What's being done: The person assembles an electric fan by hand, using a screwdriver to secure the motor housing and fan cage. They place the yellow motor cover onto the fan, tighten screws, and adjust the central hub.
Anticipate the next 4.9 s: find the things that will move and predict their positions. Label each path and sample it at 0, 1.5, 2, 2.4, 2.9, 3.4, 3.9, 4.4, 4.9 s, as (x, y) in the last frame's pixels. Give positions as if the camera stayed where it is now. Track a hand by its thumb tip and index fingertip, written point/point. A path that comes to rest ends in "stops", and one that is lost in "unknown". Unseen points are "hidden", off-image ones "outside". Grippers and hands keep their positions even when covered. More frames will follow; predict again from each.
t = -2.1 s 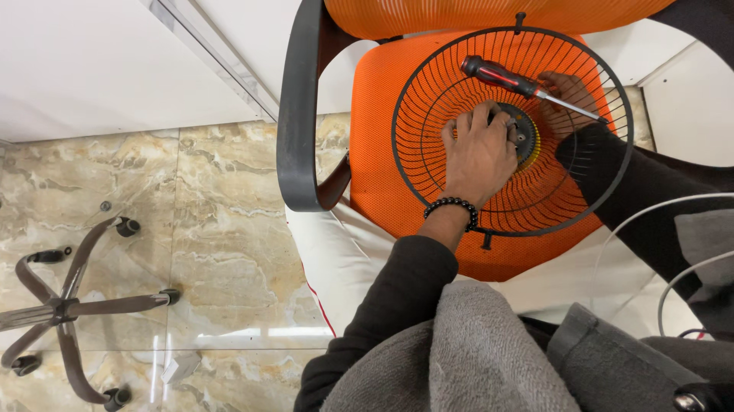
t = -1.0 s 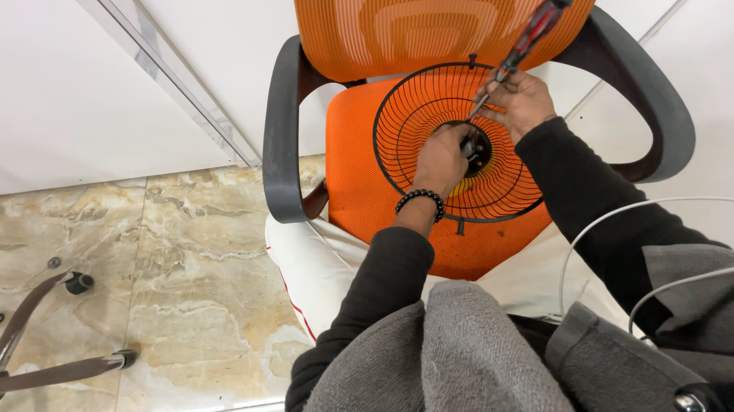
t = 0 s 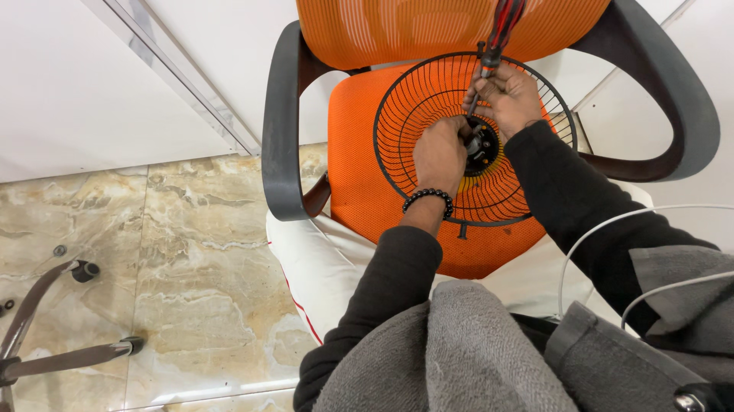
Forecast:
red and black screwdriver: (492, 55) (498, 56) (488, 57) (488, 55) (481, 55) (468, 56) (481, 53) (472, 59) (478, 57)
left hand: (454, 139)/(466, 133) (465, 119)/(461, 114) (463, 118)/(460, 116) (463, 121)/(459, 115) (462, 125)/(457, 114) (462, 127)/(453, 116) (460, 124)/(453, 117) stops
right hand: (477, 82)/(473, 81) (480, 63)/(490, 55) (484, 63)/(477, 60) (483, 61)/(472, 62) (476, 63)/(466, 60) (466, 65)/(459, 60) (477, 62)/(467, 57) (467, 69)/(471, 54) (473, 67)/(471, 55)

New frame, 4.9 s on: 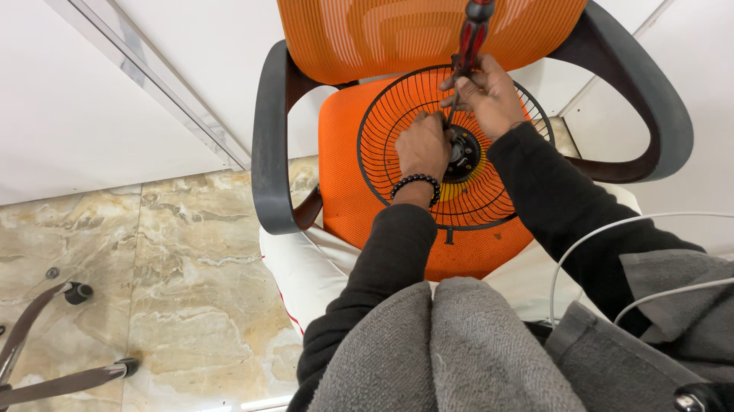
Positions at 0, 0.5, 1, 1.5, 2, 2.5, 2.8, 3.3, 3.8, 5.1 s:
red and black screwdriver: (463, 68) (456, 68) (464, 67) (462, 66) (464, 66) (460, 68) (464, 68) (460, 71) (463, 70) (482, 68)
left hand: (451, 133)/(439, 130) (453, 135)/(442, 120) (450, 134)/(441, 123) (448, 135)/(442, 122) (447, 135)/(442, 119) (448, 136)/(442, 119) (444, 143)/(443, 123) (446, 141)/(444, 119) (438, 150)/(438, 124) (436, 147)/(439, 121)

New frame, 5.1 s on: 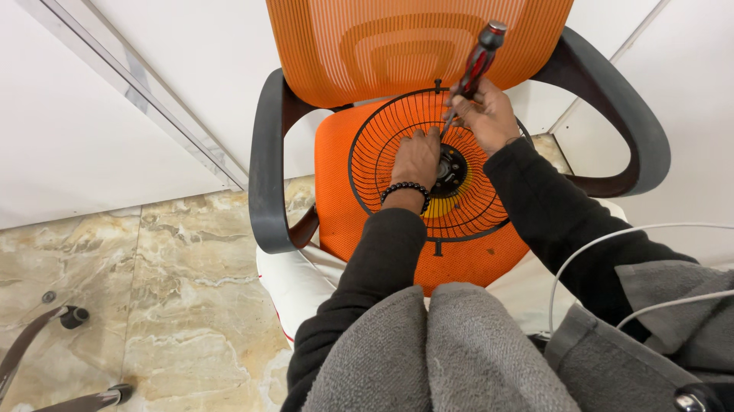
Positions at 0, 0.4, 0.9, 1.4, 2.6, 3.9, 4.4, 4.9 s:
red and black screwdriver: (468, 88) (552, 93) (498, 182) (484, 190) stops
left hand: (428, 162)/(430, 138) (432, 152)/(429, 139) (450, 143)/(433, 148) (432, 161)/(430, 143) (437, 172)/(421, 132) (438, 160)/(438, 147) (435, 158)/(431, 145) (444, 157)/(438, 147)
right hand: (456, 94)/(456, 87) (542, 97)/(547, 99) (471, 178)/(474, 169) (455, 124)/(452, 112) (440, 147)/(430, 132) (448, 145)/(436, 133) (448, 147)/(442, 140) (453, 147)/(440, 140)

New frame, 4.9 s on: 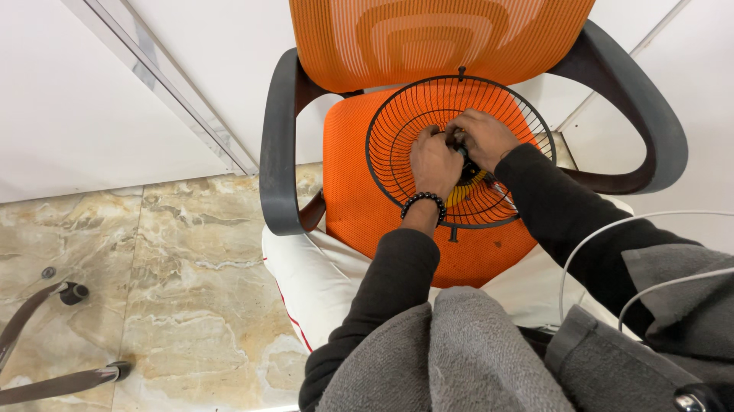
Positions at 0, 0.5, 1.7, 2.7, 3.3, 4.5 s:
left hand: (453, 149)/(448, 139) (451, 154)/(447, 138) (451, 144)/(445, 135) (454, 140)/(459, 127) (467, 128)/(447, 139) (447, 135)/(447, 130)
right hand: (464, 139)/(451, 132) (448, 132)/(454, 126) (463, 141)/(455, 114) (473, 137)/(467, 117) (460, 143)/(462, 131) (457, 142)/(458, 131)

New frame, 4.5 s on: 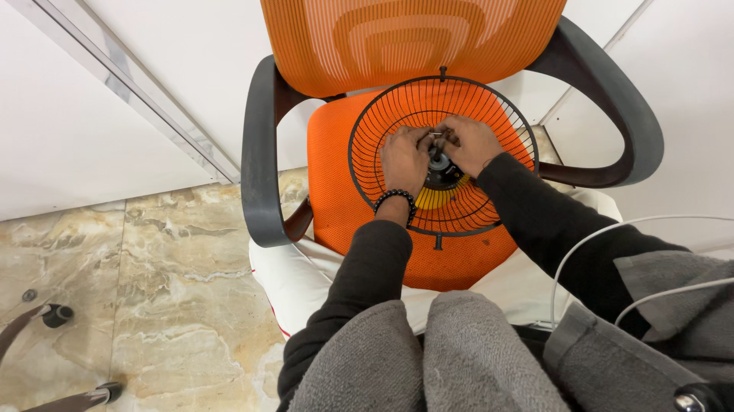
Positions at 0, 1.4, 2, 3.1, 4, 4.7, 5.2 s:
red and black screwdriver: (481, 185) (481, 185) (483, 175) (472, 98) (457, 101) (452, 107) (454, 107)
left hand: (428, 136)/(428, 131) (437, 150)/(440, 139) (434, 154)/(443, 135) (449, 185)/(440, 139) (452, 187)/(438, 141) (451, 186)/(437, 142) (446, 166)/(443, 139)
right hand: (439, 143)/(439, 132) (464, 143)/(468, 145) (455, 148)/(450, 152) (473, 91)/(465, 90) (470, 82)/(456, 83) (449, 97)/(451, 86) (463, 96)/(456, 86)

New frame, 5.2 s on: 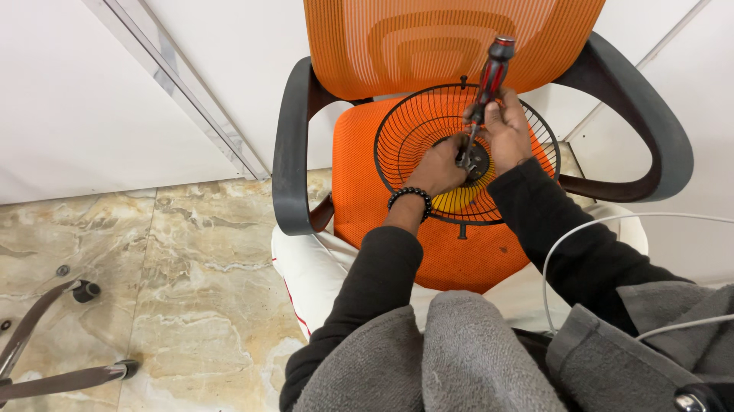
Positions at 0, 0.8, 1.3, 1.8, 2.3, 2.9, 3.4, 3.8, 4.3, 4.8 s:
red and black screwdriver: (482, 108) (474, 106) (471, 109) (471, 104) (467, 108) (471, 110) (468, 110) (472, 113) (462, 107) (423, 99)
left hand: (466, 169)/(464, 143) (453, 173)/(457, 154) (457, 172)/(452, 155) (457, 170)/(453, 154) (459, 153)/(458, 144) (465, 154)/(461, 147) (458, 154)/(458, 144) (462, 157)/(458, 141) (459, 141)/(454, 131) (429, 134)/(427, 128)
right hand: (490, 99)/(483, 90) (475, 110)/(475, 92) (457, 120)/(466, 103) (469, 117)/(469, 87) (466, 119)/(459, 99) (460, 130)/(455, 109) (459, 136)/(457, 118) (460, 135)/(464, 111) (460, 131)/(460, 106) (451, 170)/(456, 161)

